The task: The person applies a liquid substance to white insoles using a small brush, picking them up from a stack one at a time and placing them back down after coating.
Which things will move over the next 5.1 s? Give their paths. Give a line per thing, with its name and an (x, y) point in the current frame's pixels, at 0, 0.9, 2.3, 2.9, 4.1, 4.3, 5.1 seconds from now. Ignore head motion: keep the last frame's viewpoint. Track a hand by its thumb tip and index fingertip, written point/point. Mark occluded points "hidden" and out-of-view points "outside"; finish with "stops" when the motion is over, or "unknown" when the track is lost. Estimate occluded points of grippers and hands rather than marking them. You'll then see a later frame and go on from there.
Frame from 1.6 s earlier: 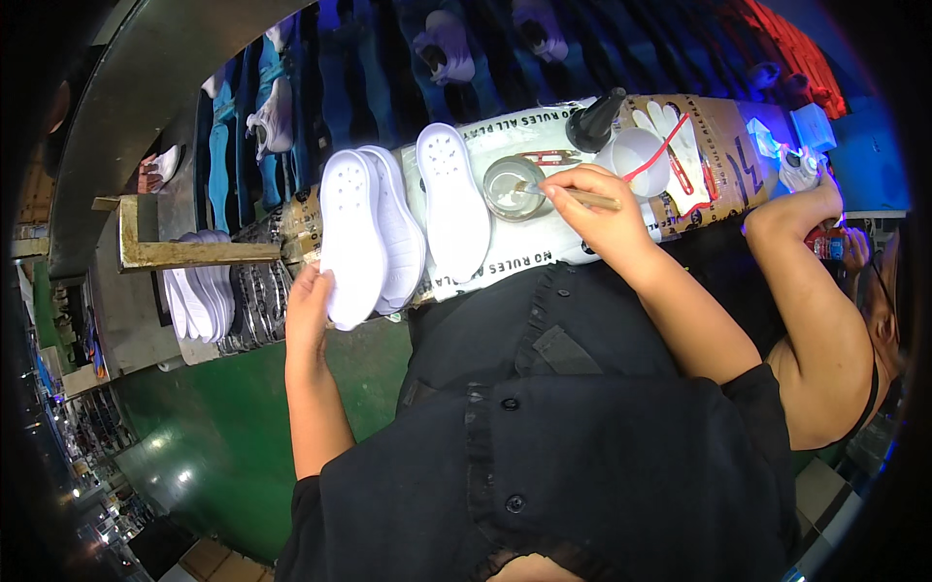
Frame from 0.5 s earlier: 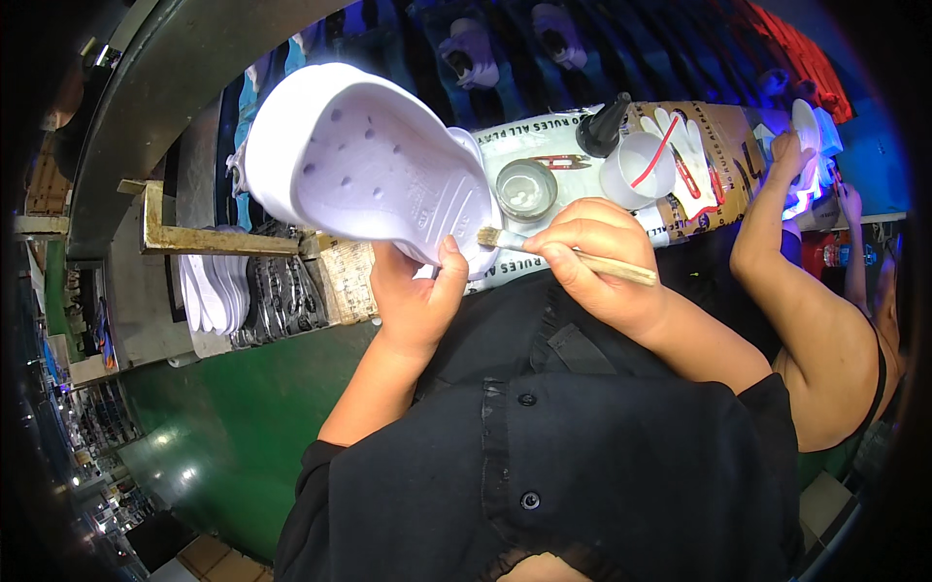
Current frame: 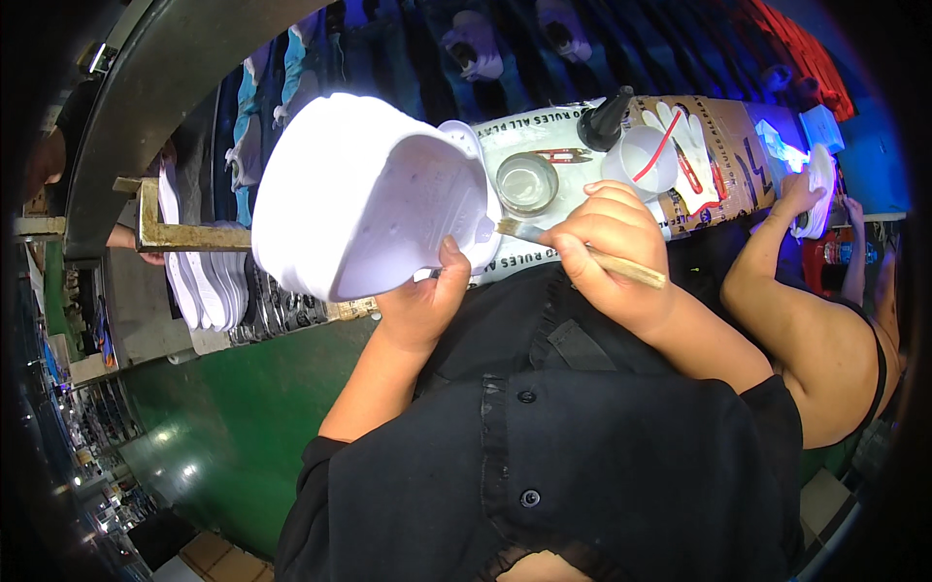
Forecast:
small wooden-handled brush: (580, 252) (566, 250) (601, 229) (614, 226) (612, 219) (607, 221) (564, 262)
white shoe sole: (376, 201) (390, 258) (465, 199) stops
white shoe sole: hidden hidden (400, 223) (392, 232) (339, 230) (357, 212) (358, 185)
left hand: (448, 239)/(412, 188) (454, 236)/(434, 186) (384, 257)/(369, 251) (372, 264)/(359, 265) (365, 263)/(363, 244) (401, 257)/(381, 229) (429, 245)/(388, 207)
right hand: (556, 247)/(560, 243) (549, 246)/(550, 249) (592, 205)/(580, 226) (608, 200)/(593, 223) (606, 195)/(590, 216) (603, 197)/(583, 216) (538, 257)/(542, 255)

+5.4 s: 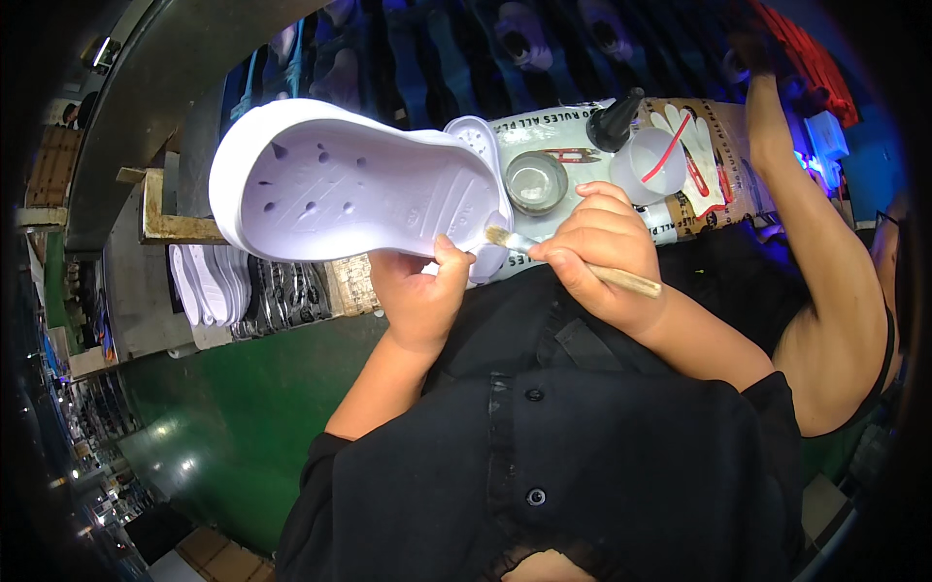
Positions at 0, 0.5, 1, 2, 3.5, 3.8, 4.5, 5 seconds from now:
small wooden-handled brush: (574, 262) (594, 249) (574, 261) (562, 184) (587, 259) (574, 259) (586, 264) (612, 252)
white shoe sole: (357, 186) (360, 172) (371, 166) (473, 148) stops
white shoe sole: hidden hidden hidden (402, 238) (387, 186) (401, 199) (446, 209) (454, 204)
left hand: (446, 241)/(409, 206) (434, 231)/(396, 196) (441, 232)/(405, 192) (393, 265)/(373, 246) (448, 250)/(436, 225) (457, 248)/(445, 216) (468, 243)/(468, 203) (483, 241)/(443, 185)
right hand: (549, 256)/(550, 256) (572, 235)/(568, 243) (554, 255)/(556, 257) (547, 183)/(553, 182) (551, 254)/(560, 249) (546, 253)/(554, 251) (547, 257)/(556, 254) (579, 232)/(579, 241)

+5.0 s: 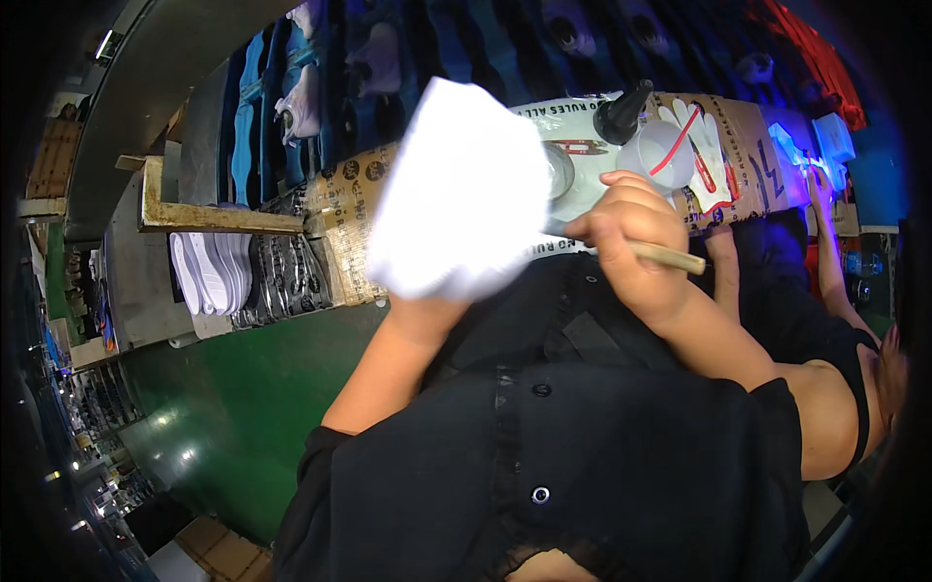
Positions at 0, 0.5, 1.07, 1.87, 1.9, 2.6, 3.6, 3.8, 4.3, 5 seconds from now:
small wooden-handled brush: (619, 244) (643, 217) (650, 212) (619, 197) (622, 197) (587, 172) (598, 236) (572, 246) (586, 243) (587, 260)
white shoe sole: (459, 192) (463, 169) stops
white shoe sole: hidden (196, 269) (196, 269) (300, 335) (306, 333) (308, 245) (384, 152) (384, 147) (405, 157) (420, 182)
stack of white shoe soles: (226, 271) (226, 271) (226, 271) (326, 313) (333, 311) (337, 239) (320, 250) stops
left hand: (487, 230)/(448, 173) (458, 223)/(425, 179) (243, 296)/(232, 303) (334, 369)/(322, 346) (340, 372)/(328, 347) (303, 278)/(301, 270) (438, 230)/(395, 195) (453, 238)/(404, 197) (454, 241)/(417, 208) (463, 253)/(440, 222)
right hand: (586, 223)/(585, 232) (650, 185)/(628, 200) (652, 183)/(634, 198) (630, 168)/(613, 187) (629, 167)/(612, 185) (563, 166)/(566, 169) (577, 227)/(569, 230) (545, 238)/(550, 241) (555, 233)/(565, 234) (553, 248)/(560, 252)

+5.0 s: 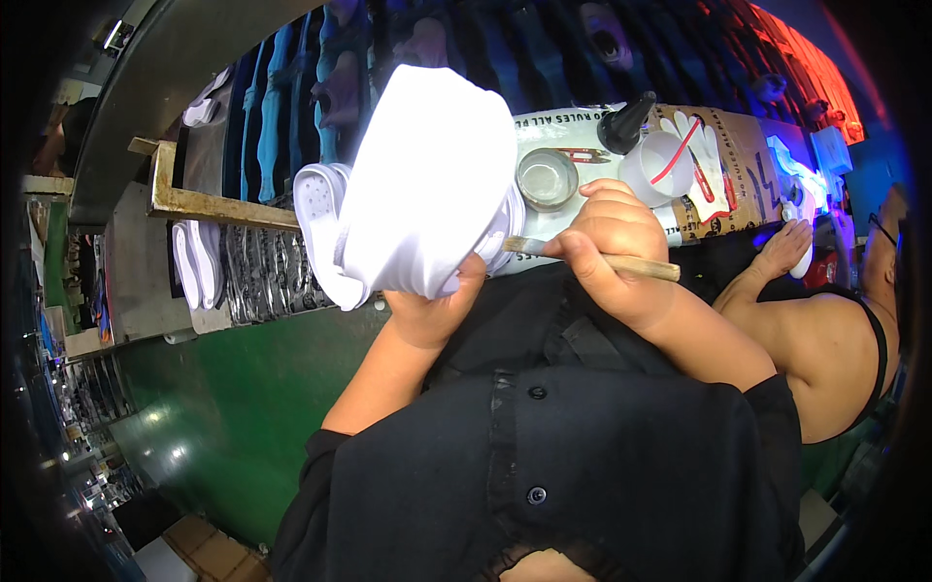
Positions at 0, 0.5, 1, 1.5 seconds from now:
small wooden-handled brush: (591, 259) (628, 223) (620, 224) (615, 209)
white shoe sole: (430, 182) (354, 219) (401, 211) (401, 211)
left hand: (470, 252)/(450, 221) (359, 259)/(335, 235) (321, 270)/(305, 265) (345, 271)/(351, 255)
right hand: (559, 247)/(565, 251) (632, 190)/(607, 218) (615, 191)/(597, 217) (612, 176)/(591, 204)

